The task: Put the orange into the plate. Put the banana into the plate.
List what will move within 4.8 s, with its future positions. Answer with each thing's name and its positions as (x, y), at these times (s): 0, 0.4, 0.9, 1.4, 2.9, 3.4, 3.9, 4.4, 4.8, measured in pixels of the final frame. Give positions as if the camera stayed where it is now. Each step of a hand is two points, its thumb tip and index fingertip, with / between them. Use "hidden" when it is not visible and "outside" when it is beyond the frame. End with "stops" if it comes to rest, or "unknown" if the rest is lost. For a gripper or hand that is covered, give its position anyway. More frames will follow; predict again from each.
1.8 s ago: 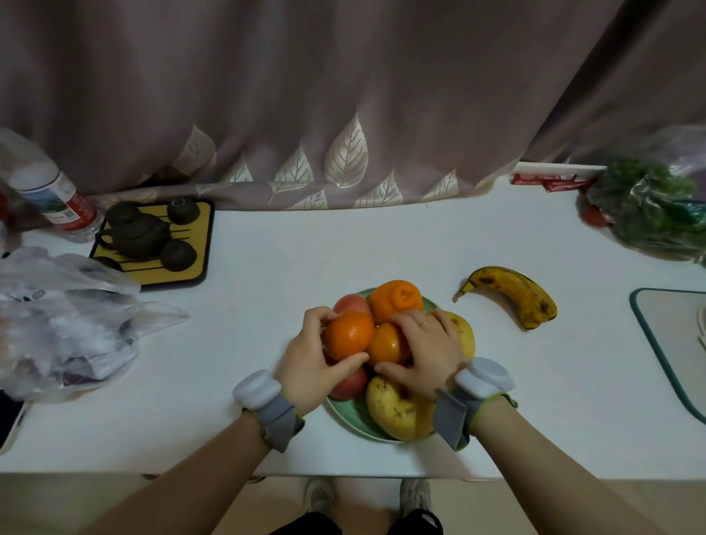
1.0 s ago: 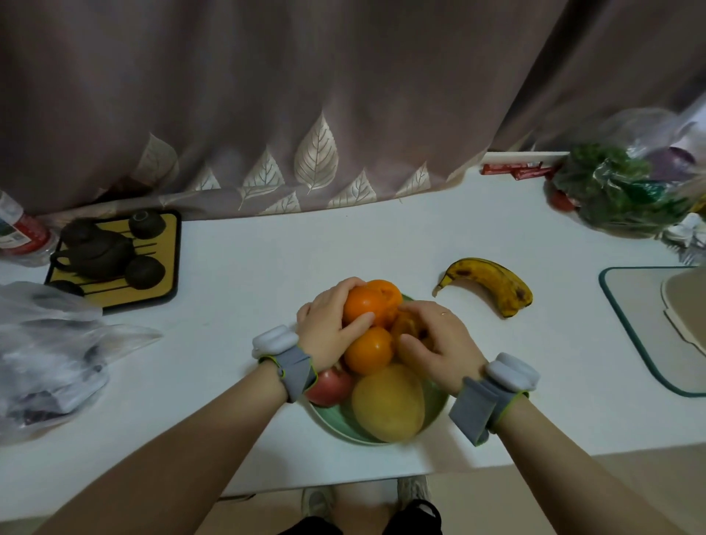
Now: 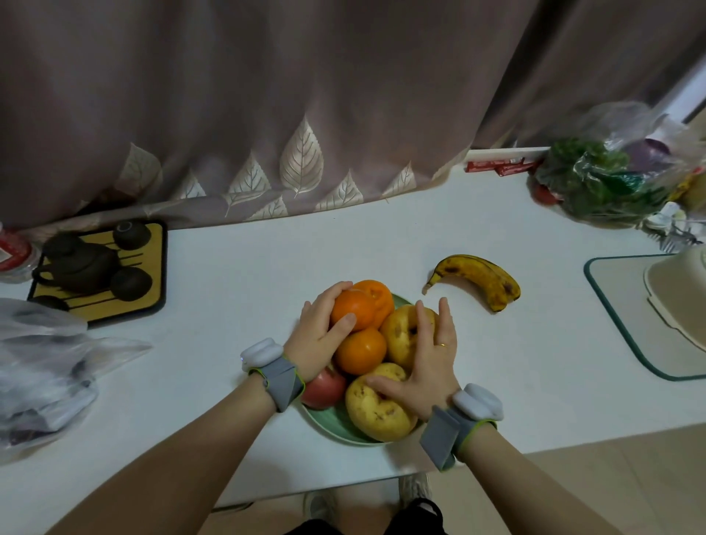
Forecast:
glossy orange: (352, 310) (358, 302) (356, 303) (363, 301) (366, 302) (370, 295) (372, 301) (362, 303) (357, 303)
dark-spotted banana: (482, 281) (482, 281) (482, 281) (482, 281) (392, 339) (397, 336) (394, 345) stops
yellow banana: (489, 269) (489, 269) (489, 269) (489, 269) (489, 269) (489, 269) (465, 264) (460, 252) (400, 280)
speckled yellow pear: (408, 334) (408, 310) (424, 306) stops
left hand: (355, 311)/(355, 281) (365, 313)/(351, 277) (358, 314)/(343, 274) (373, 303)/(355, 252) (366, 300)/(371, 276) (407, 331)/(383, 281) (393, 315)/(373, 273) (370, 311)/(362, 272) (365, 313)/(345, 266)
right hand: (362, 378)/(417, 298) (376, 348)/(413, 270) (351, 356)/(381, 286) (441, 279)/(435, 267) (382, 301)/(397, 289) (392, 322)/(387, 277) (470, 280)/(469, 260) (460, 262)/(468, 251) (386, 297)/(412, 282)

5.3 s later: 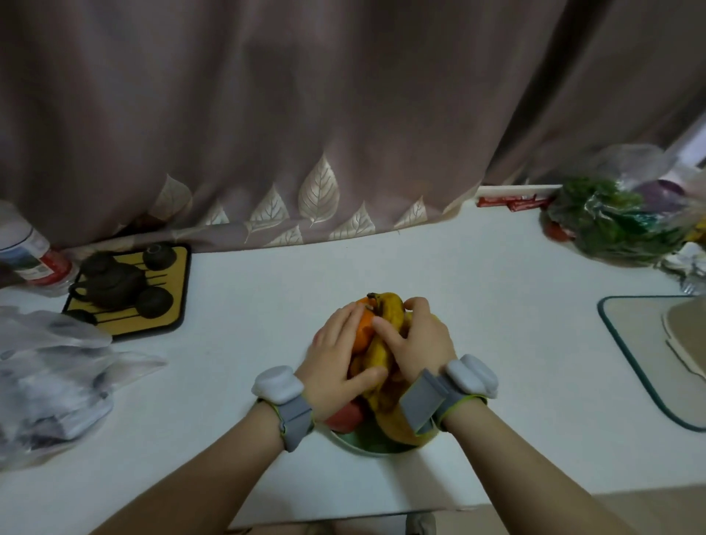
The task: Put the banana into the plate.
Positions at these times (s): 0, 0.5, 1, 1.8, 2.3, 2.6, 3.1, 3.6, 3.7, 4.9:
glossy orange: (362, 329) (367, 330) (367, 329) (367, 317) (366, 327) (363, 333) (362, 331) (397, 273) stops
dark-spotted banana: (394, 383) (394, 383) (402, 377) (415, 360) (423, 360) (421, 357) (417, 352) (412, 346) stops
yellow banana: (385, 336) (376, 351) (387, 338) (393, 332) (395, 347) (391, 344) stops
green plate: (377, 385) (377, 385) (377, 385) (377, 385) (377, 385) (377, 385) (377, 385) (377, 385) (379, 384) (410, 324)
left hand: (386, 364)/(363, 303) (383, 384)/(369, 304) (390, 354)/(367, 294) (398, 351)/(383, 310) (382, 336)/(364, 289) (381, 361)/(355, 301) (383, 372)/(350, 299) (378, 407)/(341, 313) (370, 406)/(327, 316) (416, 320)/(359, 283)
right hand: (370, 315)/(399, 307) (378, 329)/(390, 291) (414, 314)/(400, 309) (406, 308)/(409, 307) (426, 296)/(422, 287) (380, 338)/(398, 302) (379, 333)/(393, 297) (380, 367)/(407, 310) (394, 374)/(426, 315) (443, 308)/(478, 276)

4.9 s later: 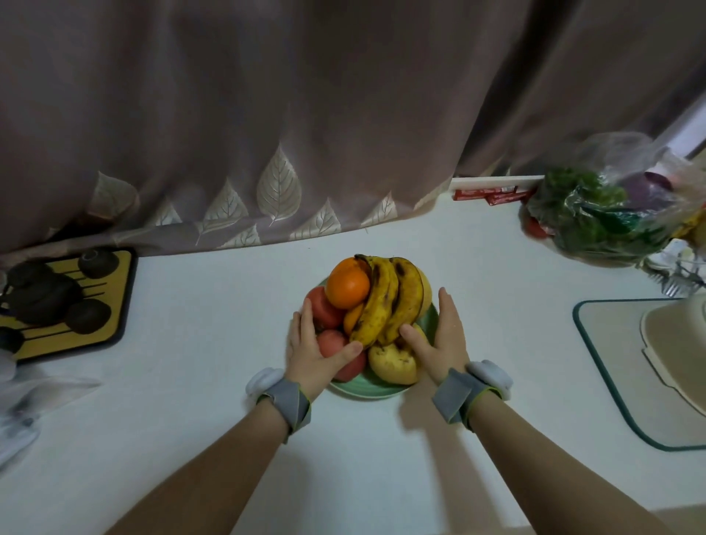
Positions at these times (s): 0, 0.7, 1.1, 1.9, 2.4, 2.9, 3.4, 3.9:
dark-spotted banana: (409, 298) (409, 296) (453, 279) (391, 285) (384, 296) stops
yellow banana: (379, 301) (380, 300) (393, 293) (402, 324) stops
left hand: (363, 342)/(310, 295) (383, 343)/(363, 311) (391, 327)/(374, 289) (390, 335)/(367, 281) (384, 328)/(342, 273) (369, 323)/(339, 272) (371, 331)/(333, 273) (322, 318)/(304, 305)
right hand: (399, 324)/(441, 287) (405, 299)/(421, 286) (442, 292)/(458, 281) (378, 282)/(395, 250) (414, 291)/(427, 262) (369, 325)/(401, 277) (386, 318)/(417, 272) (411, 322)/(435, 305)

